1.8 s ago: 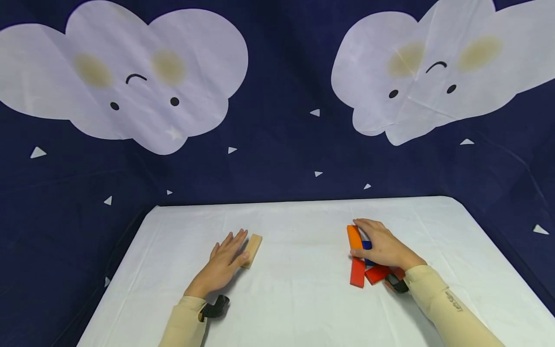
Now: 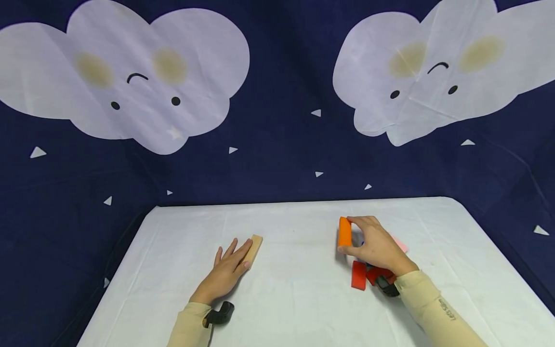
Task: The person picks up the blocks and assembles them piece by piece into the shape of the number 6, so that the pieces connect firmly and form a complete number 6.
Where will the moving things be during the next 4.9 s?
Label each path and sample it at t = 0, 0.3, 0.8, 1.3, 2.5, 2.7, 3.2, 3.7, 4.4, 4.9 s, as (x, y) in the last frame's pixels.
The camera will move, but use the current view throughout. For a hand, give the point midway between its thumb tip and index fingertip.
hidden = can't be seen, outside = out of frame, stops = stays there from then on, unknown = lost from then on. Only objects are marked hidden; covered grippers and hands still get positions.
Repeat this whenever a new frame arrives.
long orange block: (345, 232) (338, 233) (322, 232) (306, 231) (285, 226) (281, 226) (274, 223) (271, 221) (265, 222) (264, 221)
right hand: (344, 234) (337, 235) (321, 234) (306, 232) (283, 227) (280, 226) (273, 223) (269, 222) (264, 223) (264, 221)

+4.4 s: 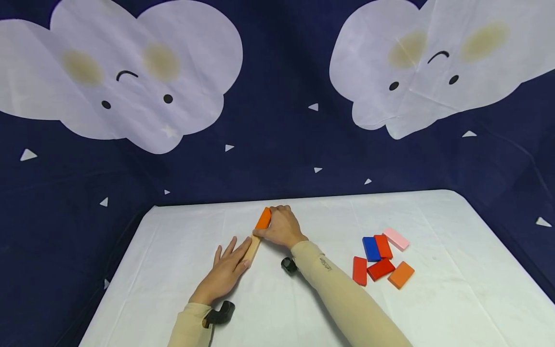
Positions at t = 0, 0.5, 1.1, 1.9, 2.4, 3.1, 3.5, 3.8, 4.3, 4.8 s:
right hand: (263, 221) (263, 219) (266, 218) (269, 219) (269, 219) (272, 216) (294, 211) (318, 219) (348, 241) (356, 267)

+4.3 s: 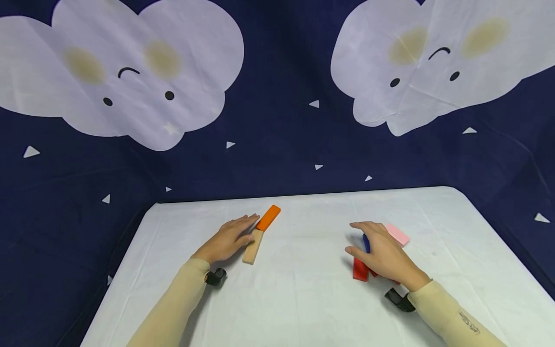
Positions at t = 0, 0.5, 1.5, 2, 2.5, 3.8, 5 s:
red block: (361, 269) (361, 269) (359, 265) (341, 265) (314, 268) (270, 274) (248, 276)
right hand: (349, 237) (357, 263) (356, 267) (338, 266) (311, 270) (266, 274) (244, 278)

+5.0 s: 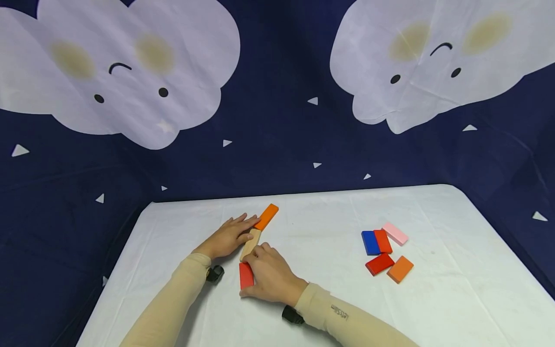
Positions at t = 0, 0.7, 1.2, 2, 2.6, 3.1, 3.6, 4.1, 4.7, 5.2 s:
right hand: (242, 279) (242, 280) (243, 280) (260, 271) (293, 257) (324, 255) (350, 243) (364, 239) (370, 240) (369, 243)

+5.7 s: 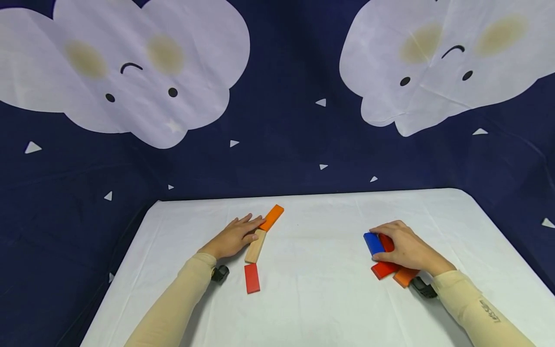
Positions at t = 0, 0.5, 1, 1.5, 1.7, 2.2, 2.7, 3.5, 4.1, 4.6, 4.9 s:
blue block: (374, 245) (370, 244) (357, 249) (338, 262) (328, 267) (315, 278) (304, 284) (286, 296) (276, 304) (271, 308) (271, 308)
right hand: (373, 245) (369, 244) (356, 250) (337, 262) (328, 267) (313, 277) (302, 286) (283, 298) (273, 306) (268, 310) (269, 310)

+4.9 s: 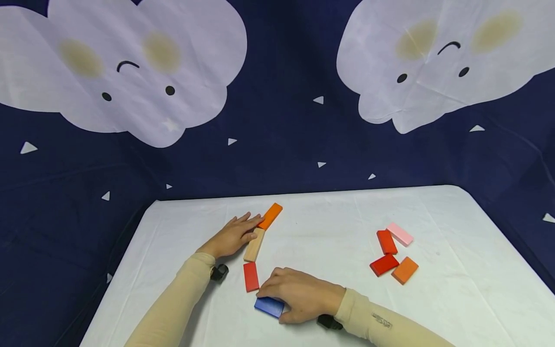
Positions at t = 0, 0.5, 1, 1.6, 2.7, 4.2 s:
right hand: (268, 308) (272, 314) (271, 311) (271, 305) (289, 277) (383, 260)

